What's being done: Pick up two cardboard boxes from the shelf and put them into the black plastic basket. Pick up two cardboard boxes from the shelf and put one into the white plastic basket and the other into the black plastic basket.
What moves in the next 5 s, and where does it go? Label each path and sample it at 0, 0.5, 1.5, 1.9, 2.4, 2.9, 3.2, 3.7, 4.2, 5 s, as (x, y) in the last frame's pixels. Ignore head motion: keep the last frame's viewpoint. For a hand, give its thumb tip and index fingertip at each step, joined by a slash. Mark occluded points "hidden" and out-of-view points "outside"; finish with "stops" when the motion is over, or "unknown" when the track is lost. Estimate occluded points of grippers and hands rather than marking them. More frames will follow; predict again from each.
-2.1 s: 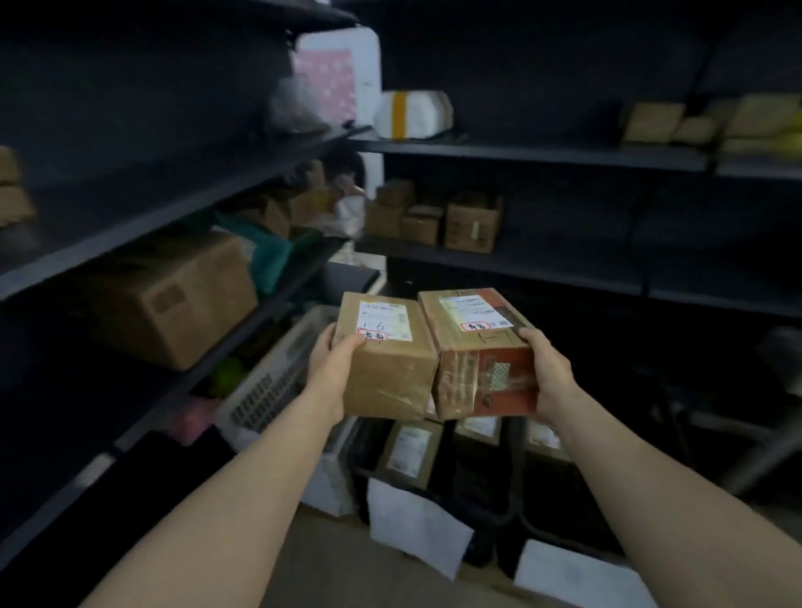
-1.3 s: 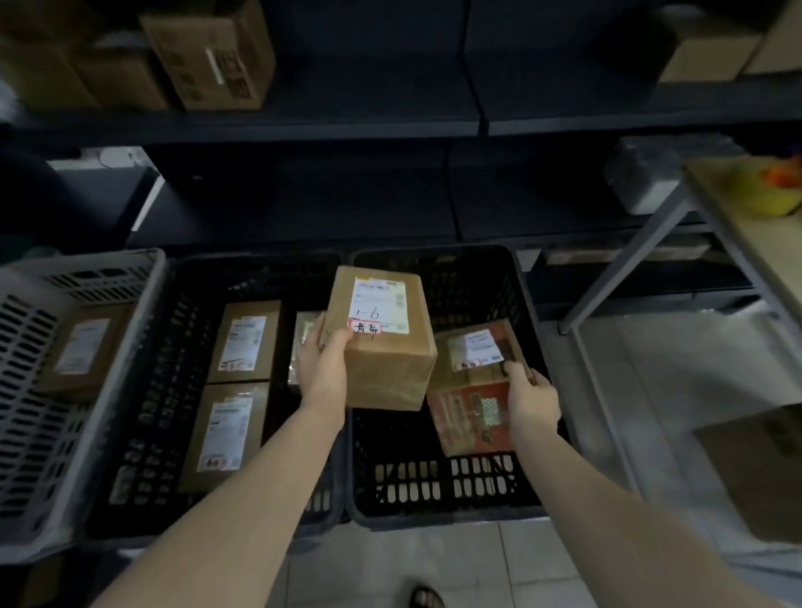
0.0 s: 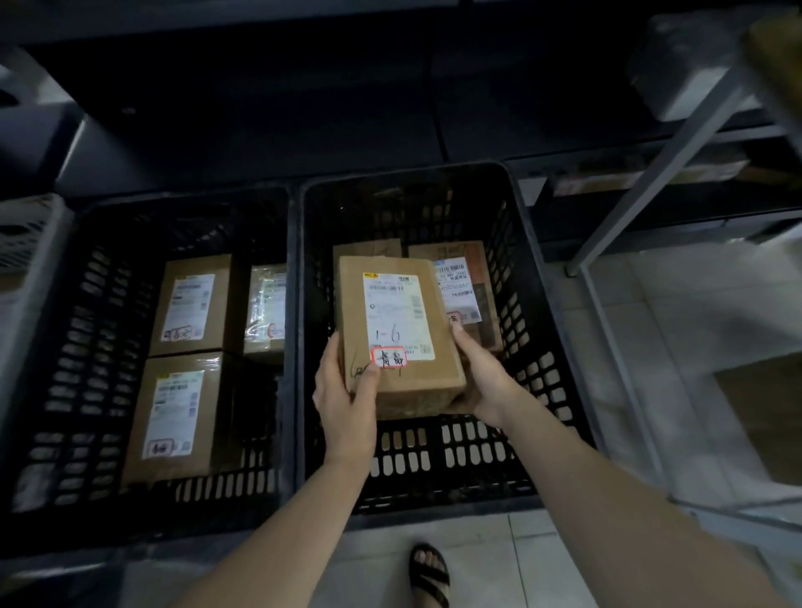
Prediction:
brown cardboard box marked 1-6: (399, 333) (381, 394) (379, 394) (379, 402) hidden hidden hidden hidden hidden hidden
left hand: (380, 364)/(343, 327) (362, 431)/(340, 391) (395, 432)/(410, 365) (376, 383)/(383, 345) unknown
right hand: (449, 322)/(430, 340) (408, 413)/(410, 403) (426, 345)/(455, 309) (424, 358)/(424, 328) unknown

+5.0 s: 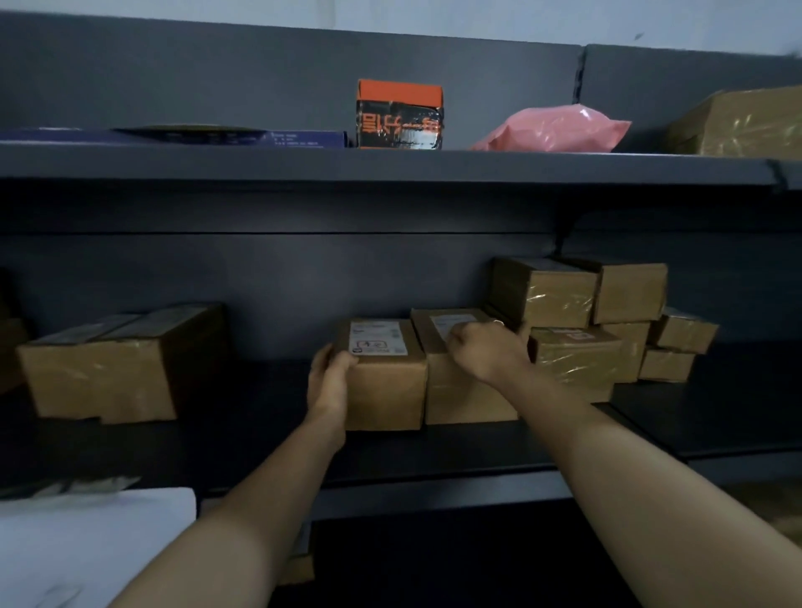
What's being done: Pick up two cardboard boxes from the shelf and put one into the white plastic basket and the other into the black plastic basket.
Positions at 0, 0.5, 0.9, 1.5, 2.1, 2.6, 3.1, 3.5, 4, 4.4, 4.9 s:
small brown box with white label: (381, 372) (379, 378) (347, 384) (527, 469) outside outside outside outside outside outside hidden
larger brown box marked 1-6: (464, 370) (465, 369) (443, 363) (718, 462) outside outside outside outside outside stops
left hand: (353, 353)/(342, 340) (353, 352)/(340, 368) (315, 374)/(306, 384) (481, 464)/(479, 446) outside outside outside outside outside outside outside
right hand: (450, 332)/(449, 345) (479, 340)/(492, 348) (473, 346)/(481, 341) outside outside outside outside outside outside outside unknown

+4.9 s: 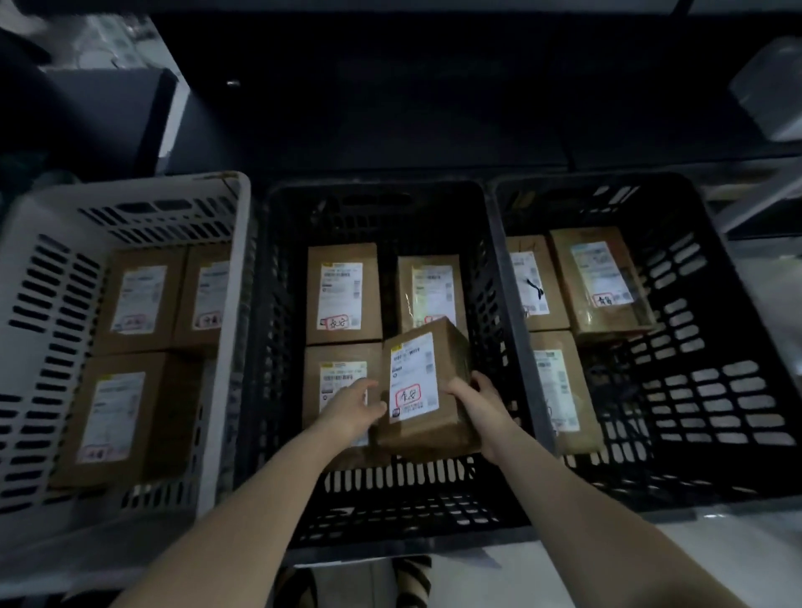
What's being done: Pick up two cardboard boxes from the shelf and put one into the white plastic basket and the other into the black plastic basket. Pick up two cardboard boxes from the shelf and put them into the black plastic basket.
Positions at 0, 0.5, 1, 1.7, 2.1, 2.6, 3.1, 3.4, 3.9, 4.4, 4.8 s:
left hand: (385, 398)/(376, 380) (395, 415)/(392, 386) (120, 498)/(127, 471) unknown
right hand: (441, 383)/(464, 373) (432, 389)/(437, 359) (247, 445)/(249, 395) unknown

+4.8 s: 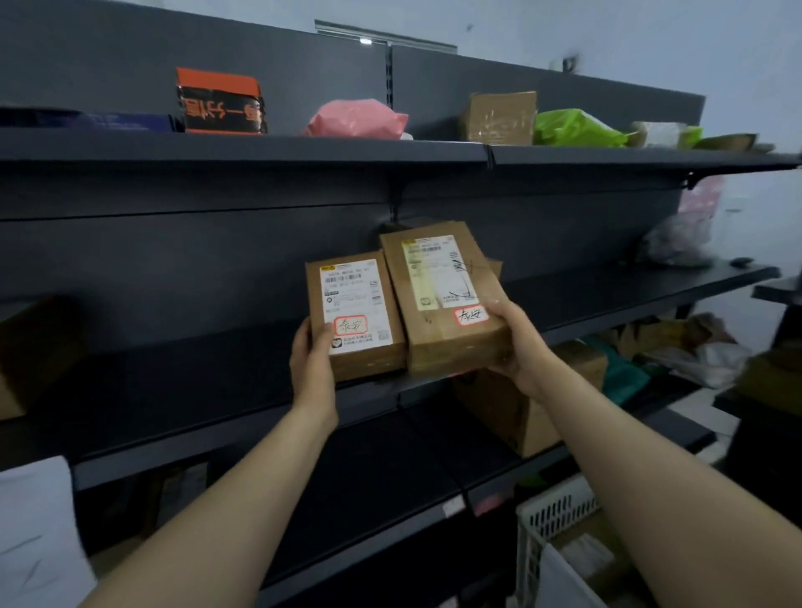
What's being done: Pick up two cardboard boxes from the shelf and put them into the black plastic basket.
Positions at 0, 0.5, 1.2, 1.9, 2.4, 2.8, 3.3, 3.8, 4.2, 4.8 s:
small taped box with white label: (356, 315) (680, 453) outside outside outside outside outside outside outside outside
taped box with yellowish label: (445, 298) (780, 485) outside outside outside outside outside outside outside outside
left hand: (333, 325)/(323, 313) (638, 431)/(615, 420) outside outside outside outside (781, 552)/(758, 540) (792, 564)/(783, 554) outside outside
right hand: (482, 303)/(484, 309) outside outside outside unknown

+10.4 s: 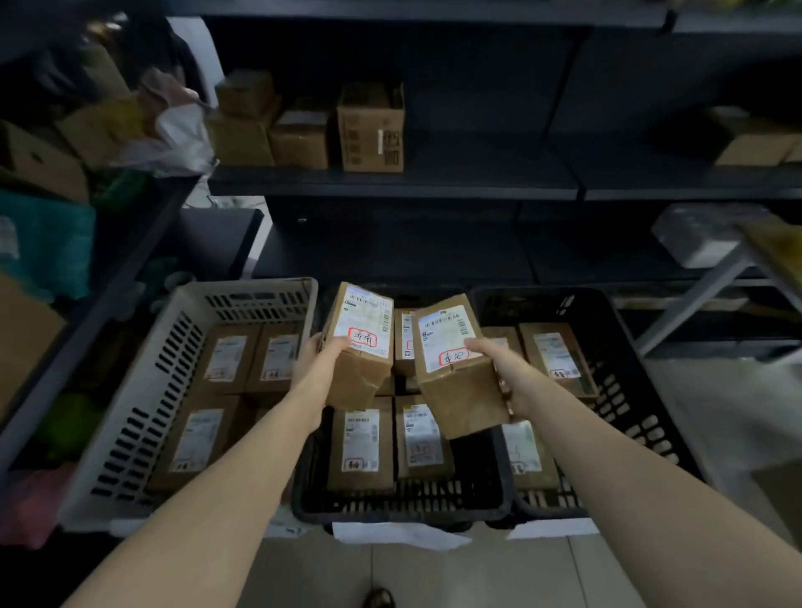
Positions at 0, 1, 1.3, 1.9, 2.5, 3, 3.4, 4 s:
narrow brown box with barcode label: (358, 343) (314, 344) (378, 324) (596, 406) (563, 435) (605, 429) hidden hidden
long taped box with barcode label: (457, 365) (350, 435) (353, 430) (353, 430) (353, 430) (353, 430) hidden hidden
left hand: (346, 336)/(332, 331) (299, 359)/(293, 347) (367, 338)/(359, 328) (551, 382)/(546, 382) (537, 445)/(532, 432) (500, 408)/(490, 398) outside unknown
right hand: (466, 346)/(471, 364) (360, 400)/(363, 398) (397, 318)/(387, 332) (599, 392)/(600, 394) (579, 437)/(574, 433) (520, 400)/(515, 383) outside unknown

